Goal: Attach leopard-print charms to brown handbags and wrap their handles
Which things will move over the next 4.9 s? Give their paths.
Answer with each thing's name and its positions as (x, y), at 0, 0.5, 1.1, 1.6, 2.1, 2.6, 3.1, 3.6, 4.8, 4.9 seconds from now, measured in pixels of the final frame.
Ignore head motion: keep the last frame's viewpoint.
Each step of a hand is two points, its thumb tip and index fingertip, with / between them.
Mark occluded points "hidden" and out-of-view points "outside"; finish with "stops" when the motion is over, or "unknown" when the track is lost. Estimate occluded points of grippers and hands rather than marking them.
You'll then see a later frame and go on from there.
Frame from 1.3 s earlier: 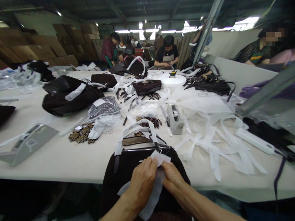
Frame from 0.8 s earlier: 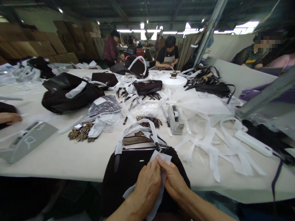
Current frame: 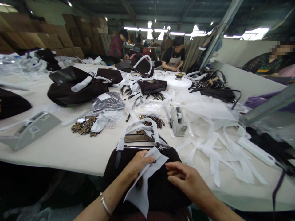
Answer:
white wrapping sheet: (147, 179) (146, 183) (146, 183) (145, 178) (147, 178) (153, 168) (152, 169) (146, 175) (154, 164) (156, 161)
left hand: (158, 158)/(155, 158) (158, 162)/(155, 158) (159, 167)/(155, 159) (155, 164)/(155, 162) (158, 167)/(159, 161) (159, 167)/(162, 159) (158, 168)/(161, 158) (158, 165)/(159, 159) (160, 163)/(164, 155) (159, 163)/(164, 156)
right hand: (168, 177)/(163, 164) (158, 159)/(156, 162) (156, 161)/(153, 153) (164, 145)/(163, 144) (164, 149)/(166, 149) (185, 122)/(185, 126) (184, 118)/(183, 119) (183, 132)/(185, 136) (159, 153)/(165, 150) (160, 155)/(166, 150)

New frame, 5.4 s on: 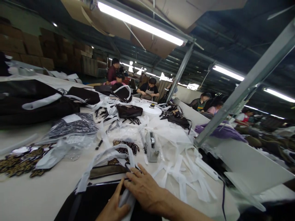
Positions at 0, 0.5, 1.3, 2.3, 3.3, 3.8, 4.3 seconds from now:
white wrapping sheet: (127, 200) (127, 198) outside outside hidden hidden outside
left hand: (132, 204)/(128, 176) (130, 202)/(125, 176) outside/(106, 199) outside unknown
right hand: (132, 195)/(123, 183) (131, 196)/(125, 202) (120, 198)/(108, 205) (116, 201)/(113, 204) unknown

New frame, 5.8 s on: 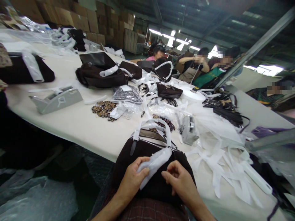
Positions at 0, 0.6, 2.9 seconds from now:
dark brown handbag with wrapped handles: (153, 171) (153, 171) (145, 134)
white wrapping sheet: (153, 166) (155, 171) (149, 135)
left hand: (148, 168)/(149, 160) (153, 173)/(146, 156) (101, 118)/(99, 113)
right hand: (162, 171)/(167, 171) (162, 170)/(156, 165) unknown

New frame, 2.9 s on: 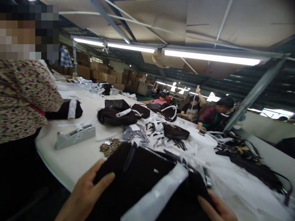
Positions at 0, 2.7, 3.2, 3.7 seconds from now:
dark brown handbag with wrapped handles: (150, 187) (127, 100) stops
dark brown handbag with wrapped handles: (176, 132) (190, 95) (236, 149) outside

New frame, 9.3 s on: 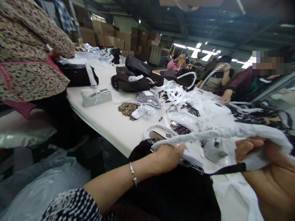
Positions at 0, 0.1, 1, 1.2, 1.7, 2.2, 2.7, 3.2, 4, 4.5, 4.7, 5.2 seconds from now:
dark brown handbag with wrapped handles: (173, 190) (172, 190) (188, 191) (184, 189) (181, 173) (164, 168) (169, 156) (169, 157) (169, 150) stops
folded strap in white wrapping: (190, 157) (182, 152) (166, 159) hidden hidden hidden hidden hidden hidden hidden hidden hidden
left hand: (175, 154)/(180, 152) (172, 152)/(174, 149) (159, 164)/(161, 164) (164, 165)/(159, 162) (164, 147)/(159, 148) (162, 142)/(159, 143) (163, 138)/(161, 138) (165, 145)/(161, 144) (205, 174)/(207, 175) (219, 189)/(219, 188) (218, 189)/(214, 187) (219, 189)/(215, 187)
right hand: (264, 146)/(267, 135) (258, 141)/(258, 134) (242, 129)/(238, 131) (232, 121)/(230, 123) (213, 121)/(211, 120) (196, 136)/(202, 126) (167, 178)/(168, 159) (168, 175)/(169, 162) (226, 179)/(229, 176) (235, 181)/(229, 178) stops

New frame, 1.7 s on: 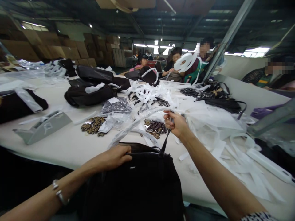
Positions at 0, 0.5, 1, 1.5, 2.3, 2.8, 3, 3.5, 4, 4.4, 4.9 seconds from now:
dark brown handbag with wrapped handles: (136, 187) (139, 177) (140, 162) (140, 163) (137, 156) stops
small metal ring: hidden hidden hidden hidden hidden hidden hidden hidden (190, 148) (169, 149) (157, 142)
left hand: (131, 157)/(127, 159) (136, 147)/(134, 149) (137, 142)/(136, 142) (139, 150)/(136, 149) (173, 165)/(176, 164) (193, 167)/(194, 167) (193, 168)/(190, 167) (188, 173)/(185, 171) (160, 146)/(156, 153) (168, 161)/(164, 165) (156, 142)/(160, 141)
right hand: (167, 111)/(167, 111) (161, 129)/(165, 118) (143, 186)/(143, 164) (146, 181)/(145, 166) (198, 155)/(199, 150) (203, 154)/(200, 152) (204, 154)/(200, 153) (203, 154)/(199, 154) (194, 148)/(189, 147) (178, 144)/(173, 146) (163, 143)/(160, 142)

